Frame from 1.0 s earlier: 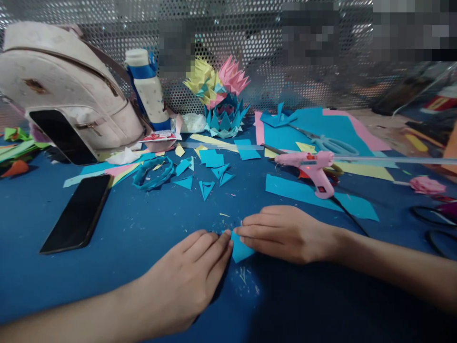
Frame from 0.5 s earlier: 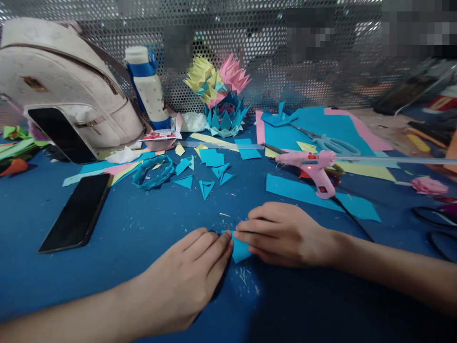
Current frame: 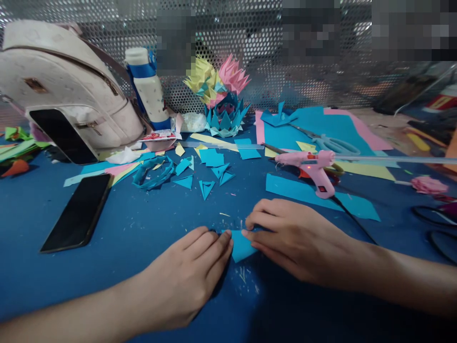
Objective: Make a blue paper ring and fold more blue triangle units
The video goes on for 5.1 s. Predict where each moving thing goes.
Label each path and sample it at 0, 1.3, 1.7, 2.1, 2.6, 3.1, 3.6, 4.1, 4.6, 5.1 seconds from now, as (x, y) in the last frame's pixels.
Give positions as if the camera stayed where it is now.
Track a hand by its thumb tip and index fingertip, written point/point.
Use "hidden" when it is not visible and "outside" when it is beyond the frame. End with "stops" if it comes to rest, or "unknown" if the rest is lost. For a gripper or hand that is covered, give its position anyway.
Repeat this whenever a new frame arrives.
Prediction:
small folded blue paper: (242, 245) (245, 243) (245, 248) (244, 249) (246, 253) (247, 249) (242, 260) (245, 251) (244, 251) (247, 257)
left hand: (215, 277)/(235, 245) (221, 283)/(248, 254) (229, 251)/(238, 248) (227, 240)/(232, 239) (237, 252)/(233, 251) (235, 257)/(247, 254) (228, 245)/(238, 253) (242, 306)/(255, 278) (237, 298)/(249, 276) (236, 295)/(250, 276)

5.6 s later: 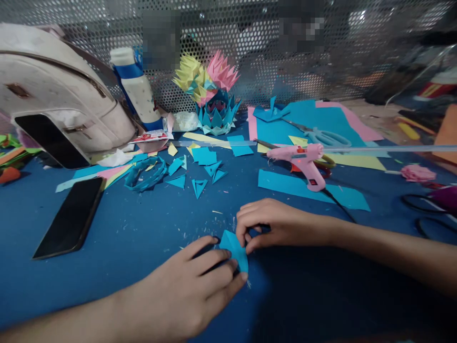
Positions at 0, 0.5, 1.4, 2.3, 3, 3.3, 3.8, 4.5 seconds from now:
right hand: (244, 257)/(243, 249) (233, 253)/(238, 246) (230, 248)/(236, 246) (227, 249)/(234, 247) stops

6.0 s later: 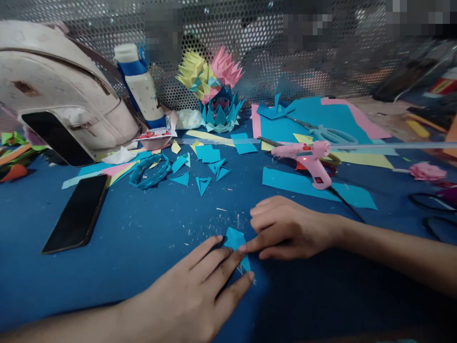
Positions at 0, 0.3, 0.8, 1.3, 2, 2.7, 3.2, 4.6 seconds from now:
left hand: (236, 297)/(253, 274) (235, 300)/(254, 276) (232, 297)/(254, 273) (226, 301)/(250, 273) (227, 284)/(245, 265) (228, 290)/(254, 266) (229, 293)/(258, 265) (231, 284)/(255, 267)
right hand: (262, 261)/(244, 252) (256, 243)/(253, 243) (261, 269)/(267, 268) (258, 255)/(264, 256) (241, 249)/(237, 243) (252, 243)/(251, 244) (245, 242)/(249, 240) (244, 240)/(249, 239)

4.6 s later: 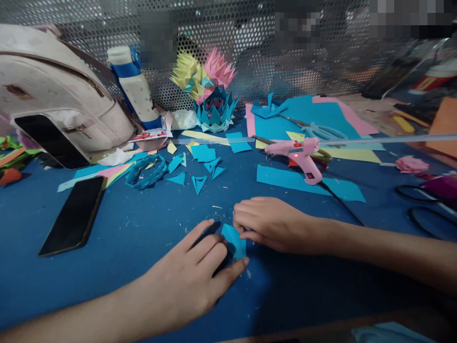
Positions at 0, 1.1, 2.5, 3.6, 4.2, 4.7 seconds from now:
right hand: (239, 235)/(244, 234) (239, 246)/(242, 243) (239, 245)/(241, 244) (241, 242)/(243, 240) (250, 241)/(253, 243) (241, 231)/(242, 233)

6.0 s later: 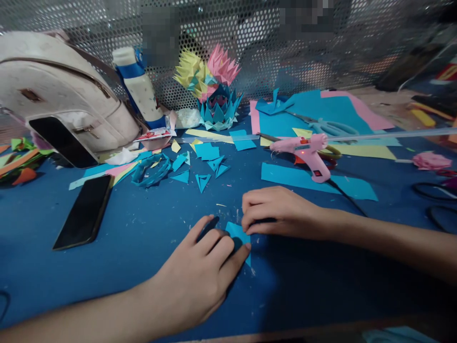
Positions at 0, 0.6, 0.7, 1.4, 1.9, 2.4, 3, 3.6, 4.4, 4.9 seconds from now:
left hand: (235, 274)/(252, 244) (237, 271)/(252, 244) (237, 273)/(253, 244) (231, 277)/(248, 257) (233, 275)/(252, 254) (232, 275)/(253, 254) (232, 275)/(251, 257) (233, 279)/(251, 262) (231, 274)/(250, 262) (228, 269)/(245, 259)
right hand: (248, 231)/(248, 233) (264, 240)/(248, 238) (261, 237)/(247, 235) (251, 238)/(250, 240) (242, 238)/(246, 238) (241, 240)/(245, 239) (242, 246)/(242, 241) (255, 251)/(245, 245) (247, 236)/(243, 234) (251, 234)/(247, 234)

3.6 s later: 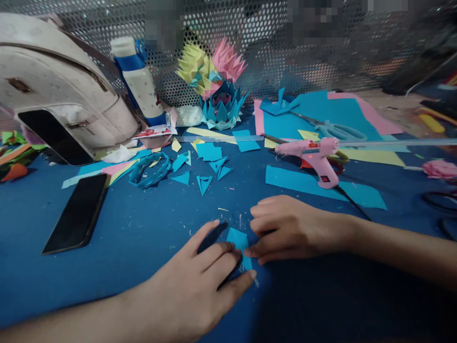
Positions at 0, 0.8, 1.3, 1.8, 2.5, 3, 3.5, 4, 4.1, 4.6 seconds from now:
small folded blue paper: (239, 245) (242, 251) (241, 249) (240, 246) (242, 252) (249, 254) (267, 265) (261, 250) (255, 246) (254, 247)
left hand: (237, 293)/(256, 274) (234, 288)/(255, 274) (231, 283)/(249, 270) (235, 284)/(257, 261) (246, 293)/(258, 282) (267, 296)/(264, 279) (273, 306)/(278, 291) (237, 275)/(255, 264) (239, 292)/(258, 271) (251, 300)/(252, 260)
right hand: (260, 263)/(249, 255) (252, 247)/(247, 243) (257, 246)/(251, 243) (251, 246)/(249, 244) (257, 253)/(255, 244) (258, 239)/(245, 236) (262, 258)/(241, 247) (250, 233)/(260, 238) (249, 231)/(262, 237) (252, 233)/(271, 239)

